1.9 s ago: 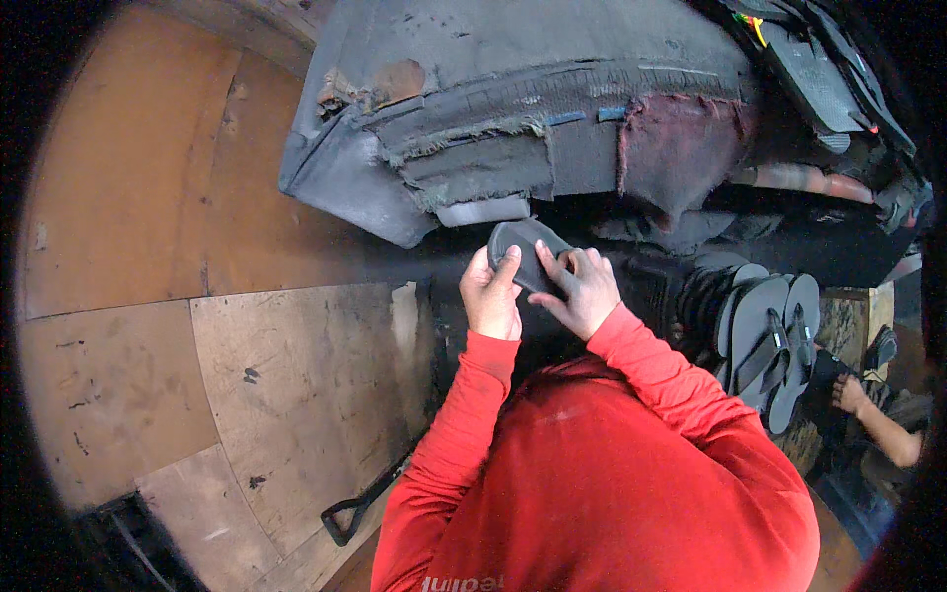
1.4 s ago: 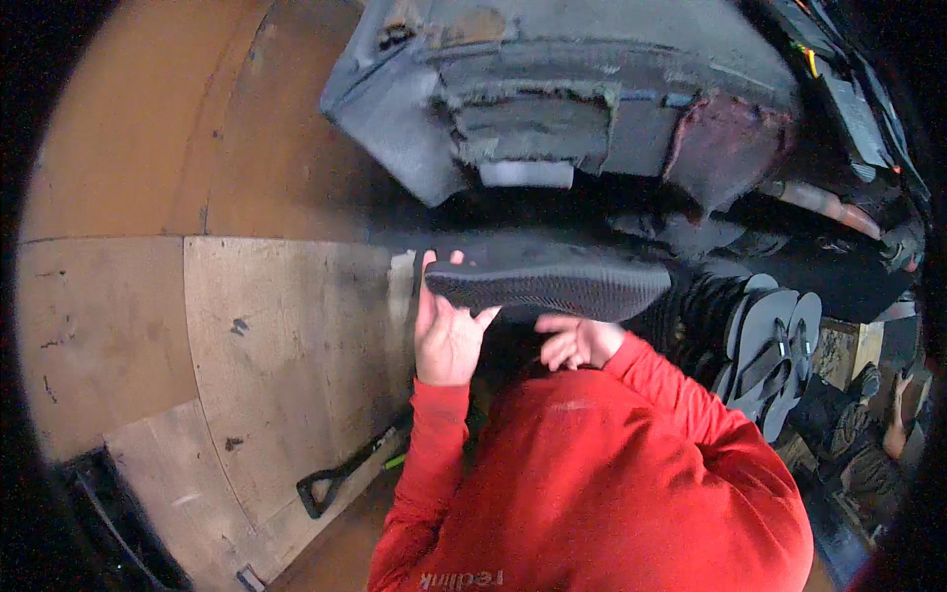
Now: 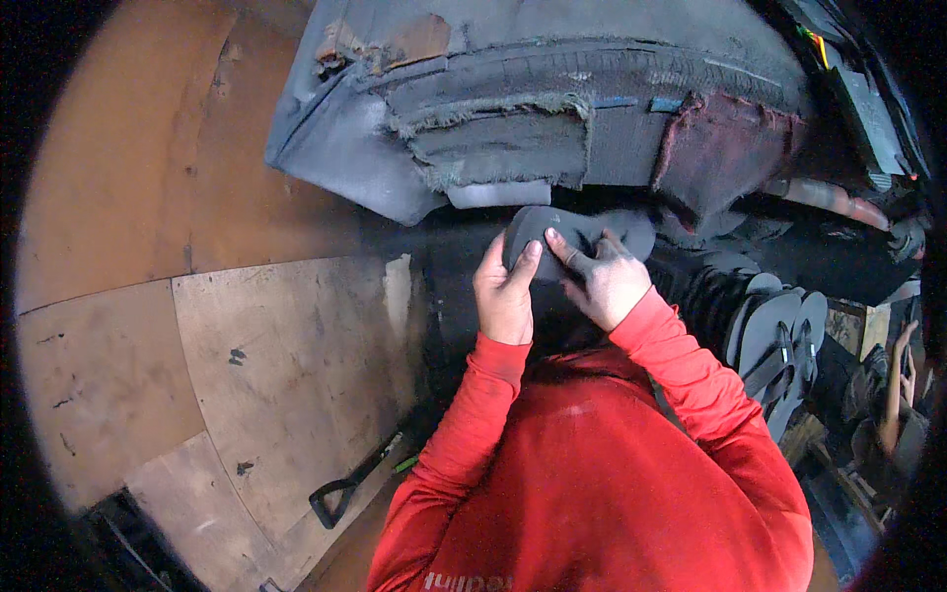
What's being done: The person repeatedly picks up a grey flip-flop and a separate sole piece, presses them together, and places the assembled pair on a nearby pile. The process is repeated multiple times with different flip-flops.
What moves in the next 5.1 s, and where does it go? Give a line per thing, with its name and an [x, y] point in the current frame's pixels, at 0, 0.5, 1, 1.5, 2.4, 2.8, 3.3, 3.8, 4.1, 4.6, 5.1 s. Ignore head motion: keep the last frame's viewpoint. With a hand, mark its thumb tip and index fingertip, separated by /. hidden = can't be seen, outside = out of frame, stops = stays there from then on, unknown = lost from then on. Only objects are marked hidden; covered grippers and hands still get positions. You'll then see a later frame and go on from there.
dark grey flip-flop with wide strap: [574, 241] [511, 252] [551, 234] [493, 279] [537, 304] [509, 251] [517, 240] [522, 243] [506, 249] [525, 243] [510, 314]
left hand: [531, 244]/[525, 221] [515, 234]/[499, 221] [503, 245]/[495, 227] [420, 292]/[418, 273] [519, 284]/[521, 256] [516, 240]/[499, 222] [521, 224]/[511, 212] [520, 250]/[501, 229] [511, 242]/[497, 226] [522, 254]/[511, 230] [493, 288]/[469, 264]
right hand: [569, 282]/[548, 232] [507, 307]/[510, 242] [555, 285]/[517, 232] [486, 336]/[449, 286] [530, 331]/[534, 260] [508, 290]/[504, 243] [520, 283]/[517, 238] [534, 266]/[524, 232] [509, 298]/[505, 249] [540, 259]/[519, 233] [537, 284]/[525, 259]

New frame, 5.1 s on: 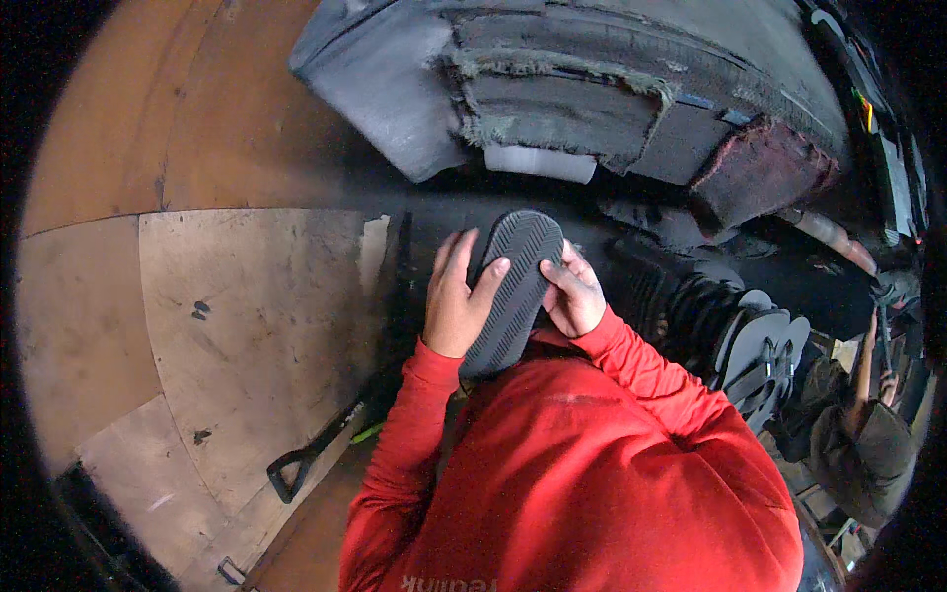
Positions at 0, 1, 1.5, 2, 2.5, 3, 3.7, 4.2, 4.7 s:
dark grey flip-flop with wide strap: [511, 292] [555, 300] [550, 280] [562, 319] [544, 329] [533, 326] [520, 248] [533, 216] [492, 300]
left hand: [499, 262]/[474, 232] [525, 263]/[531, 251] [531, 234]/[527, 220] [537, 250]/[539, 231] [529, 327]/[511, 271] [508, 313]/[500, 269] [535, 245]/[517, 215] [545, 205]/[528, 195] [535, 238]/[532, 225]
right hand: [543, 263]/[533, 236] [553, 265]/[557, 235] [574, 302]/[604, 233] [559, 328]/[553, 246] [582, 287]/[548, 265] [579, 293]/[536, 270] [516, 297]/[523, 241] [512, 274]/[522, 221] [521, 274]/[502, 247]

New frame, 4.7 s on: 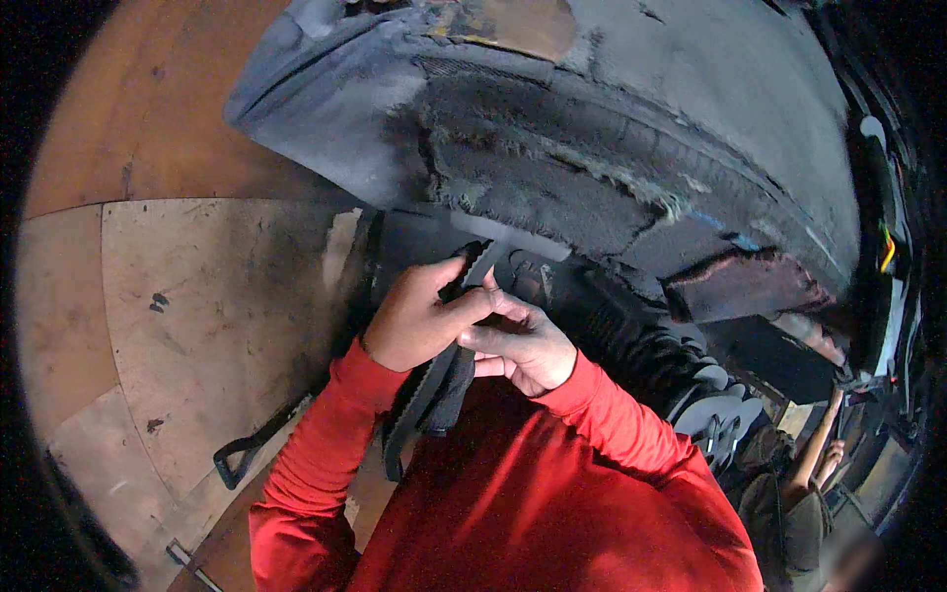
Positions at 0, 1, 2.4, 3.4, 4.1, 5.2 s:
dark grey flip-flop with wide strap: [441, 355] [498, 276] [494, 260] [628, 247] [580, 411] [671, 246]
left hand: [495, 299]/[495, 279] [511, 287]/[492, 248] [515, 249]/[495, 242] [519, 344]/[529, 318] [443, 353]/[433, 319] [545, 358]/[556, 331]
right hand: [473, 337]/[460, 299] [502, 287]/[507, 250] [464, 317]/[482, 267] [599, 315]/[605, 294] [716, 453]/[747, 347] [770, 356]/[830, 353]

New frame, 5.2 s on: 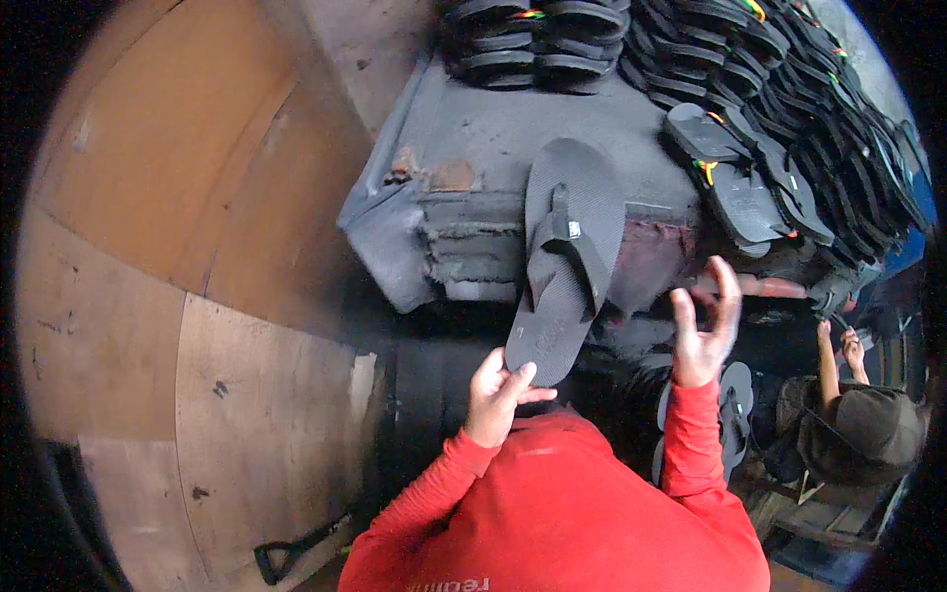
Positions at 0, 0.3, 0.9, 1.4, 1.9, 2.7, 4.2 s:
dark grey flip-flop with wide strap: [565, 260] [571, 213] [579, 179] stops
dark grey flip-flop with wide strap: [781, 175] [781, 175] [601, 372] [500, 333] [491, 334] [474, 351] [471, 389]
left hand: [526, 366]/[530, 352] [546, 300]/[555, 284] [524, 358]/[536, 353] [492, 339]/[478, 321] [497, 320]/[483, 323] [477, 379]/[452, 348] [465, 470]/[433, 440]
right hand: [676, 294]/[716, 260] [830, 266]/[827, 216] [548, 441]/[562, 396] [480, 378]/[485, 338] [472, 377]/[490, 324] [494, 333]/[485, 315] [484, 392]/[491, 330]

